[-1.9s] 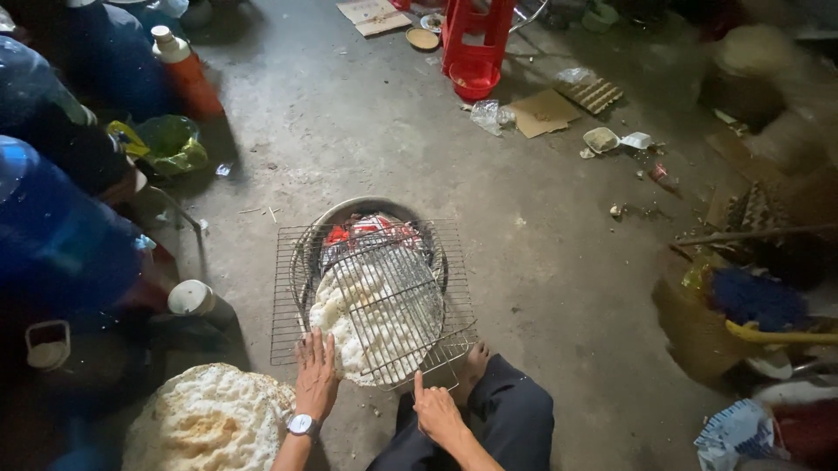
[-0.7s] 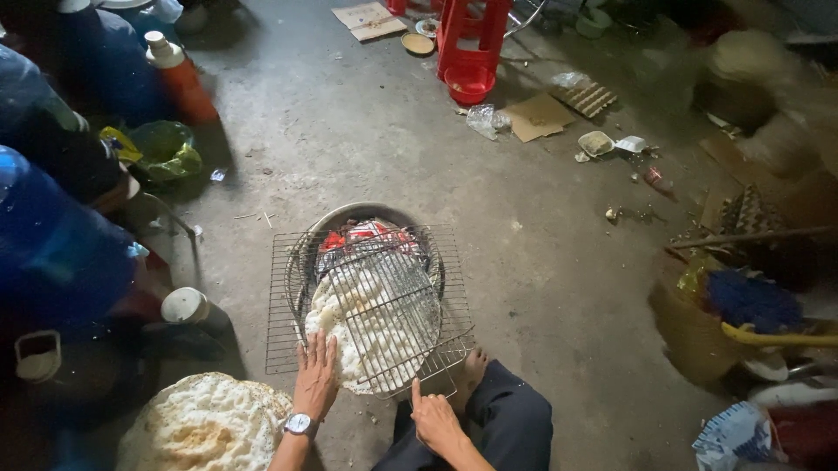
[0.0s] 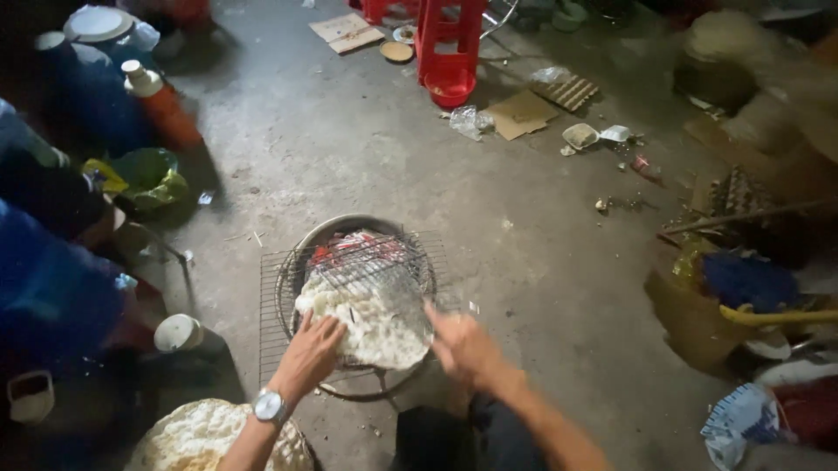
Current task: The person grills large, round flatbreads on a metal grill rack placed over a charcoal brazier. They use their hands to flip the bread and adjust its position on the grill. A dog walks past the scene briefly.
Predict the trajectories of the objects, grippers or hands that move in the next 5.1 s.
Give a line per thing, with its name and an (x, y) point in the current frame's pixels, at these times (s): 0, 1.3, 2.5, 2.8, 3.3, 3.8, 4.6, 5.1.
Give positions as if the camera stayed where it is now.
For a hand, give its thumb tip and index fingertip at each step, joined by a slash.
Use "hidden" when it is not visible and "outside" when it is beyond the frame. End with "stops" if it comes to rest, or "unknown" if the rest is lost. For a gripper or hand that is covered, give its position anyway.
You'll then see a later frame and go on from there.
round white flatbread: (364, 315) (325, 323) (325, 327) stops
small wire grill rack with handle: (380, 277) (390, 310) (394, 323) stops
left hand: (328, 346)/(346, 326) (279, 361)/(280, 359) (329, 421)/(329, 422) (336, 420)/(334, 418) (349, 408)/(328, 395) (355, 399)/(331, 368) (344, 393)/(332, 353) (337, 387)/(334, 349)
right hand: (429, 345)/(425, 305) (425, 402)/(424, 364) (428, 420)/(426, 386) stops

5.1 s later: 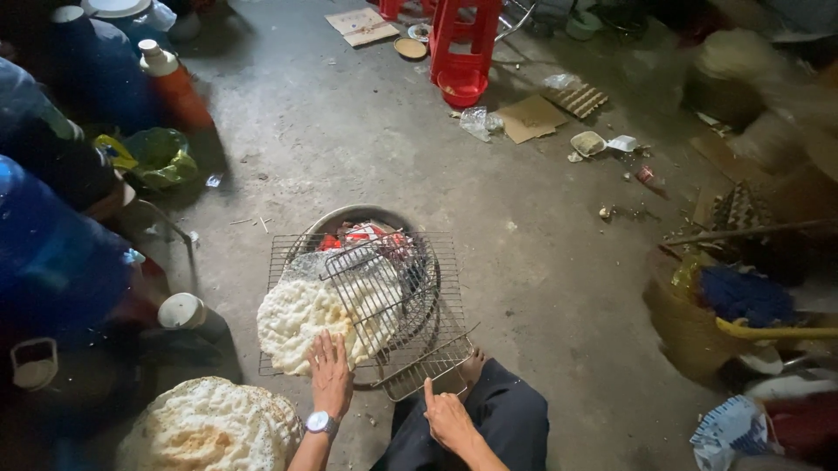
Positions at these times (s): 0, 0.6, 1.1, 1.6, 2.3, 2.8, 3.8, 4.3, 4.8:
round white flatbread: (327, 315) (328, 315) (327, 314) (327, 303) (356, 314) (370, 322) stops
small wire grill rack with handle: (394, 315) (393, 316) (394, 315) (400, 295) (408, 210) (390, 315) (388, 321) stops
left hand: (339, 371)/(339, 333) (331, 374)/(340, 333) (328, 375)/(344, 333) (328, 353)/(350, 324) (283, 342)/(302, 322) (324, 359)/(324, 354) (334, 390)/(316, 350) (322, 381)/(331, 340) (318, 379)/(332, 341)
right hand: (425, 413)/(424, 379) (425, 414)/(423, 379) (424, 413)/(422, 380) (431, 372)/(434, 341) (419, 201)/(422, 189) (394, 401)/(396, 362) (396, 425)/(400, 391) stops

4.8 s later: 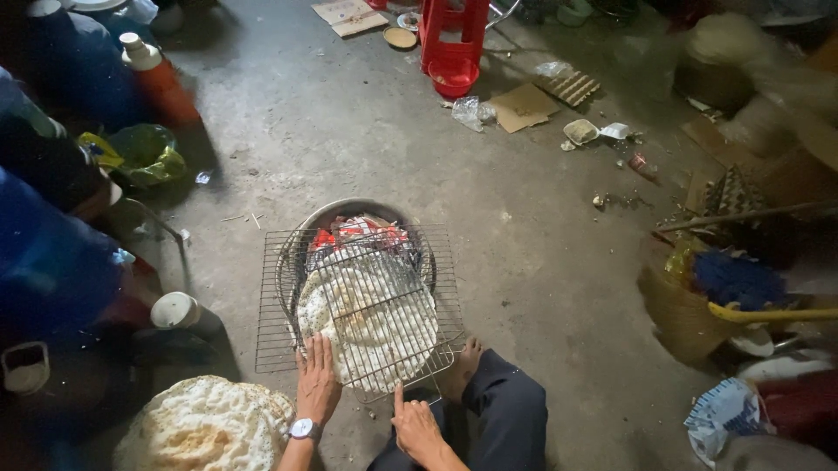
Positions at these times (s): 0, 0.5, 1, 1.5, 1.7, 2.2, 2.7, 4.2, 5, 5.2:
round white flatbread: (367, 322) (367, 322) (379, 294) (411, 285) (364, 329) (349, 357) (344, 372) (337, 361) (331, 362) (330, 362)
small wire grill rack with handle: (381, 317) (382, 316) (399, 253) (419, 203) (429, 226) (411, 257) (407, 291) (408, 284) (407, 277) (403, 278)
left hand: (315, 376)/(327, 337) (324, 379)/(331, 334) (357, 305)/(365, 297) (365, 310)/(364, 301) (347, 395)/(379, 359) (361, 415)/(375, 389) (361, 436)/(375, 412) (377, 405)/(380, 375) (383, 373)/(385, 352) (391, 373)/(387, 339)
right hand: (392, 420)/(396, 384) (394, 421)/(397, 386) (430, 303)/(426, 267) (457, 194)/(454, 169) (464, 243)/(459, 216) (462, 304)/(456, 274) (462, 372)/(462, 349) (455, 333)/(439, 339) (452, 330)/(429, 332) (451, 330)/(424, 327)

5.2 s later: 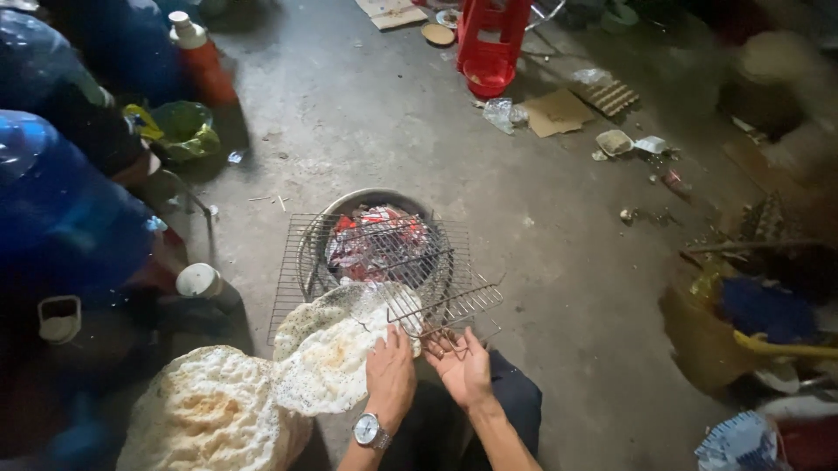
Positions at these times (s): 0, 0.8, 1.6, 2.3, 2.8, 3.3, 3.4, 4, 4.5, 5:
round white flatbread: (343, 347) (365, 313) (373, 305) (366, 309) (368, 307) (377, 295) stops
small wire grill rack with handle: (422, 272) (416, 215) (403, 300) (395, 305) (396, 303) (407, 292) stops
left hand: (402, 364)/(401, 330) (289, 320)/(299, 314) (308, 333)/(321, 332) (313, 345)/(304, 344) (314, 350)/(302, 349) (329, 335)/(318, 335) (328, 332)/(317, 333) (329, 330)/(319, 330) stops
right hand: (464, 328)/(438, 323) (460, 209)/(446, 214) (419, 386)/(410, 380) (422, 396)/(412, 398) (431, 396)/(424, 400) (457, 364)/(451, 366) (451, 369)/(447, 369) (428, 370)/(431, 341) (445, 370)/(428, 339) (439, 370)/(429, 342)

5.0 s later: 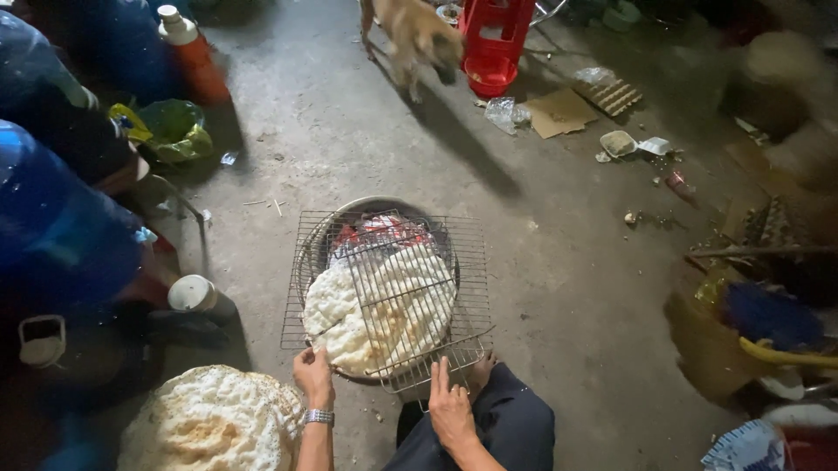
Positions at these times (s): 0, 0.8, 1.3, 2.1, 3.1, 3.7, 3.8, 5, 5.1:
small wire grill rack with handle: (410, 307) (409, 308) (408, 310) (408, 312) (411, 253) (419, 203) (418, 203) (409, 307) (410, 307)
left hand: (323, 347)/(313, 350) (369, 383)/(355, 343) (363, 381)/(357, 341) (376, 387)/(356, 352) (408, 339)/(410, 315) (328, 366)/(337, 388) (312, 359)/(316, 354) (343, 366)/(349, 386) (344, 367)/(347, 388)
right hand: (445, 392)/(434, 363) (451, 395)/(431, 366) (447, 396)/(430, 367) (445, 396)/(430, 367) (469, 290)/(447, 256) (460, 188)/(456, 163) (463, 188)/(456, 170) (445, 391)/(432, 360) (447, 393)/(432, 360)

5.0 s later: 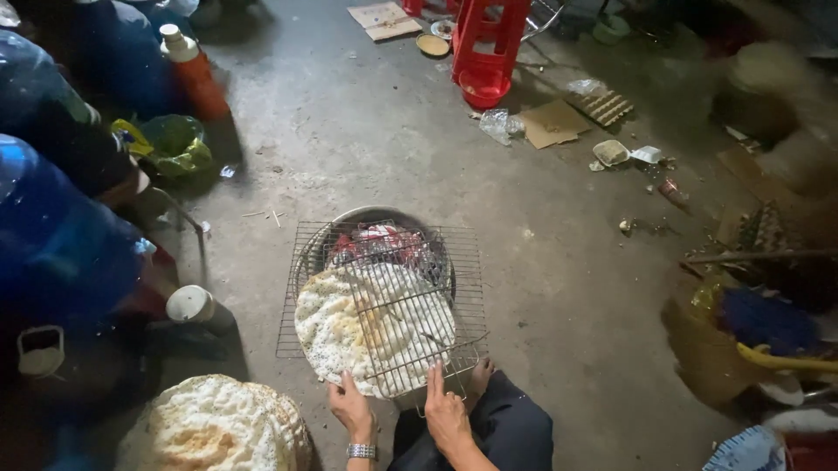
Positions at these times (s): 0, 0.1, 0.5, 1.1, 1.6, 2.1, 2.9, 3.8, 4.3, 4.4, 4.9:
round white flatbread: (375, 328) (376, 329) (377, 329) (376, 330) (376, 329) (377, 329) (363, 332) (328, 290) (378, 321) stops
small wire grill rack with handle: (409, 315) (409, 315) (408, 315) (407, 315) (407, 316) (408, 316) (411, 253) (429, 206) (405, 260) (407, 292) (404, 313)
left hand: (343, 375)/(348, 395) (344, 376)/(347, 397) (326, 390)/(332, 384) (347, 404)/(321, 377) (350, 407)/(342, 367) (365, 404)/(353, 364) (435, 352)/(441, 331) (246, 312)/(256, 283) (322, 346)/(326, 341) (320, 347)/(317, 332) (308, 364)/(310, 363)
right hand: (445, 400)/(431, 368) (447, 402)/(431, 368) (449, 401)/(432, 368) (450, 403)/(430, 369) (448, 404)/(429, 369) (447, 404)/(430, 371) (460, 287)/(435, 254) (454, 179)/(450, 197) (465, 297)/(436, 262) (460, 356)/(435, 313) (442, 407)/(425, 376)

